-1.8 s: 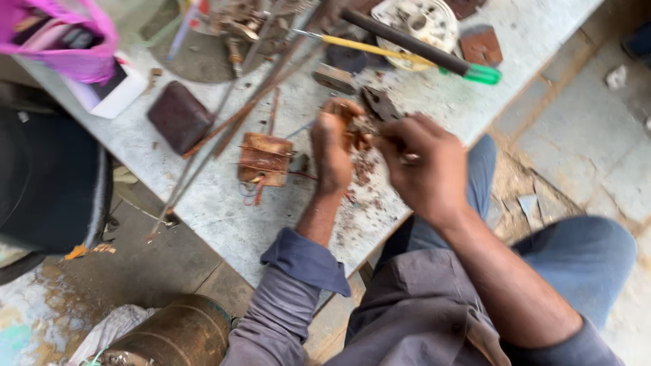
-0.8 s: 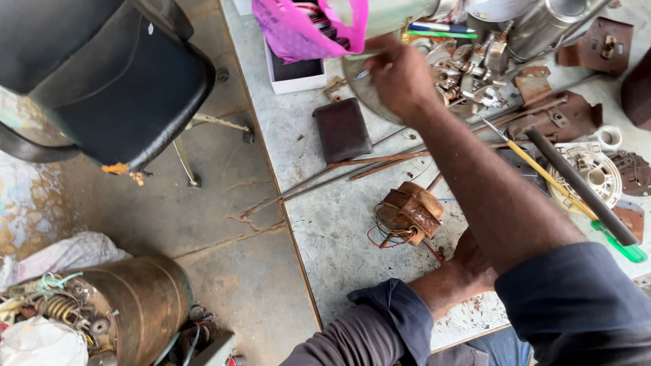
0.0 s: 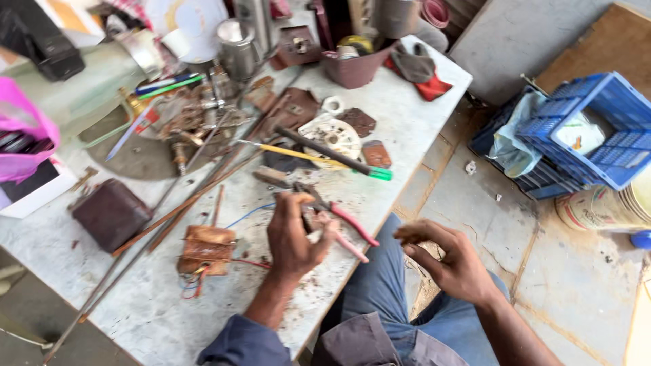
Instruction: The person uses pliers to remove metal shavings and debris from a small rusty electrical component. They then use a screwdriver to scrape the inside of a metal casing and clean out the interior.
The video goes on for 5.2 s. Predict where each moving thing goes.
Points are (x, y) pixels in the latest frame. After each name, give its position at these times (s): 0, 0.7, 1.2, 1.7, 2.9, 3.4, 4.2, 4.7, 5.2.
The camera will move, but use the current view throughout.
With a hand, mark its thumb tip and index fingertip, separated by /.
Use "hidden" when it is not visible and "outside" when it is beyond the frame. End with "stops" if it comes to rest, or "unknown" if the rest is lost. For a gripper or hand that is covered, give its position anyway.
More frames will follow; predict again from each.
rusty open metal casing: (308, 219) (279, 208) (279, 197) (293, 217) (289, 212) stops
round white plastic motor cover: (331, 142) (331, 142) (331, 142) (331, 142) (331, 142) (331, 142) (331, 142) (321, 127) (323, 132)
left hand: (332, 218)/(310, 201) (268, 217)/(309, 201) (307, 219)/(286, 188) (320, 238)/(309, 212) (281, 199)/(250, 189) (338, 256)/(328, 244) (285, 237)/(276, 236) (285, 234)/(271, 239) (294, 235)/(282, 229)
right hand: (406, 250)/(400, 233) (449, 295)/(441, 277) (408, 287)/(403, 267) (440, 287)/(434, 269) (369, 275)/(356, 262) (392, 227)/(392, 204) (361, 143)/(354, 129) (329, 151)/(323, 139) (327, 155)/(325, 135)

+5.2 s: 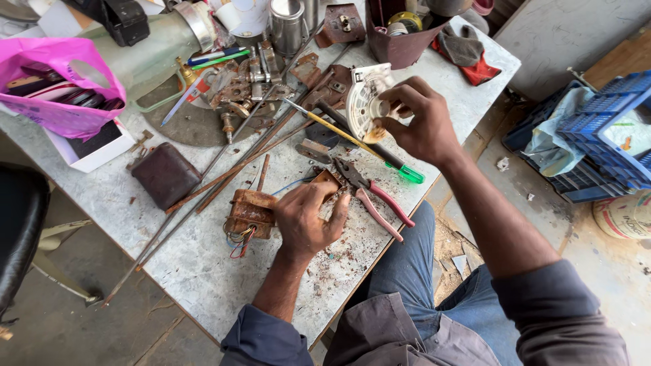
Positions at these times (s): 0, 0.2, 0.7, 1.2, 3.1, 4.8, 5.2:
round white plastic motor cover: (369, 103) (341, 132) (321, 149) (317, 146) hidden hidden hidden
left hand: (346, 194)/(334, 187) (353, 193)/(325, 158) (333, 190)/(340, 170) (333, 190)/(342, 181) unknown
right hand: (380, 120)/(380, 99) (352, 151)/(345, 131) (345, 178)/(332, 157) (353, 178)/(332, 158) unknown

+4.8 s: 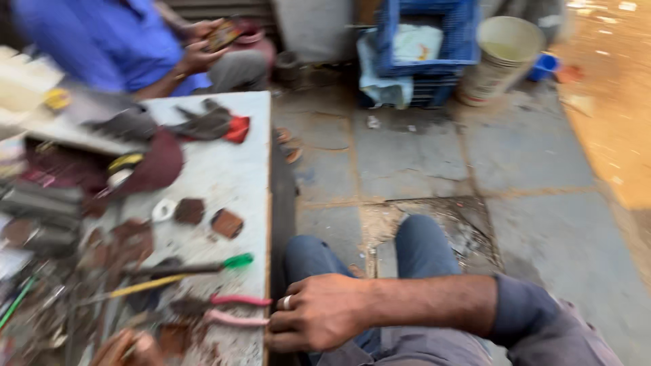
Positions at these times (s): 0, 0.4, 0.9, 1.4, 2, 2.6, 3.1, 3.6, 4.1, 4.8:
rusty open metal casing: hidden (191, 325) (191, 325) (191, 325) (191, 325) (191, 325) (191, 325) (174, 341) (212, 231) (178, 258)
dark brown plate with wire clips: (189, 211) (189, 211) (189, 211) (173, 226) (157, 259) (145, 271) stops
red-handled pliers: (216, 309) (216, 309) (216, 309) (216, 309) (216, 309) (216, 309) (157, 333) outside stops
grey metal casing with base plate: hidden (159, 309) (159, 309) (159, 309) (159, 309) (159, 309) (159, 309) (159, 309) (159, 309) (170, 318)
left hand: (143, 326)/(129, 321) (141, 353)/(144, 334) outside outside outside outside outside outside outside outside/(85, 364)
right hand: (297, 345)/(273, 336) (250, 322)/(234, 311) (201, 247)/(196, 242) (173, 246)/(158, 211) (163, 274)/(146, 246) (165, 331)/(157, 321) (173, 341)/(158, 331) outside/(129, 351) (211, 249)/(192, 221) (135, 354)/(123, 345)

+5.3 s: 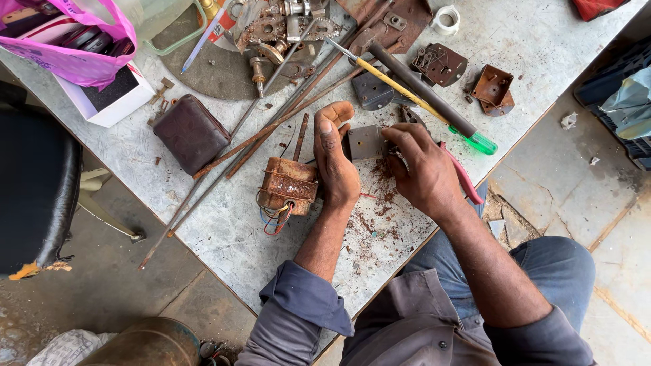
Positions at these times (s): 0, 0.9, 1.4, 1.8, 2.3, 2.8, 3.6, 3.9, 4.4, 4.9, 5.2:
grey metal casing with base plate: (364, 142) (376, 143) (375, 147) (382, 151) (408, 135) (400, 143) (383, 151) (377, 148) (379, 143) (409, 176) (412, 181)
green-handled screwdriver with yellow shaft: (414, 98) (414, 98) (414, 98) (414, 98) (414, 98) (414, 98) (414, 98) (414, 98) (414, 98) (419, 104) (429, 113)
left hand: (321, 126)/(347, 107) (341, 122)/(384, 105) (337, 128)/(382, 108) (343, 130)/(388, 120) (390, 140)/(395, 106) (385, 141)/(400, 110) (374, 139)/(388, 113) (362, 141)/(367, 121) (378, 134)/(367, 121) (414, 193)/(411, 150) (413, 198)/(417, 156)
right hand: (390, 161)/(384, 131) (369, 169)/(402, 110) (414, 172)/(441, 134) (394, 179)/(408, 162) (434, 154)/(425, 151) (416, 173)/(416, 167) (470, 154)/(474, 148) (411, 182)/(415, 180) (422, 173)/(412, 156) (483, 156)/(497, 133) (508, 170)/(511, 162)

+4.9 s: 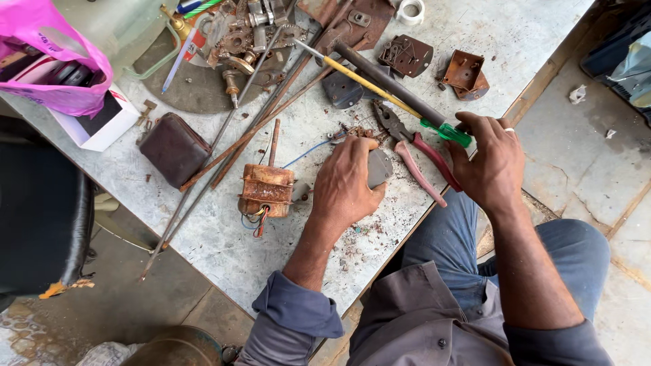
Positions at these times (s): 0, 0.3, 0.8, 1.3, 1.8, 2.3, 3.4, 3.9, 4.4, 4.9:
grey metal casing with base plate: (376, 168) (380, 173) (388, 176) (380, 175) hidden hidden hidden (373, 156) (370, 142) (374, 150)
green-handled screwdriver with yellow shaft: (387, 96) (395, 103) (522, 159) (572, 82) (450, 86) (455, 107) (466, 125) (439, 126) (409, 102) (432, 95)
left hand: (385, 184)/(373, 143) (383, 190)/(380, 148) (396, 198)/(384, 155) (393, 160)/(394, 136) (407, 174)/(409, 157) (410, 183)/(410, 170) (409, 183)/(408, 169) (385, 183)/(376, 131) (376, 171)/(370, 128) (381, 176)/(370, 135)
right hand: (450, 142)/(460, 116) (471, 153)/(476, 144) outside outside (596, 11)/outside (570, 72)/(557, 45) (545, 101)/(526, 63) (526, 152)/(495, 109) (548, 118)/(511, 73) (577, 88)/(531, 44)

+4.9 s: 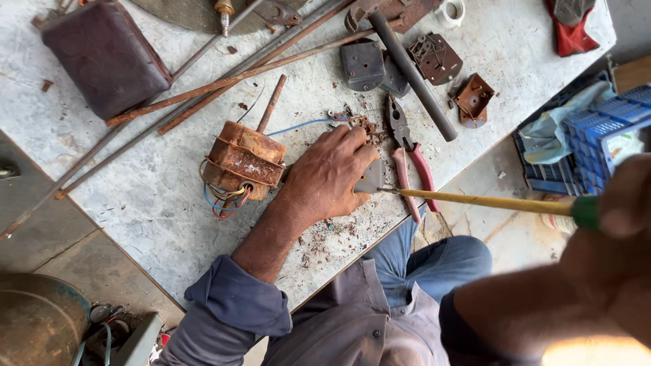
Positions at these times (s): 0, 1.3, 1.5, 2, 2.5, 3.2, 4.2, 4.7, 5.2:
grey metal casing with base plate: (368, 176) hidden hidden hidden hidden (369, 201) stops
green-handled screwdriver with yellow shaft: (519, 205) (532, 206) (494, 215) (490, 210) (479, 199) (311, 91) hidden hidden hidden
left hand: (363, 200)/(367, 158) (413, 218)/(422, 204) (416, 229)/(410, 213) (416, 224)/(411, 209) (423, 221)/(420, 197) (384, 186)/(378, 173) unknown
right hand: outside outside (518, 261)/(532, 223) (528, 267)/(516, 232) (509, 255)/(500, 220) (382, 210)/(391, 199) (425, 182)/(424, 163) unknown

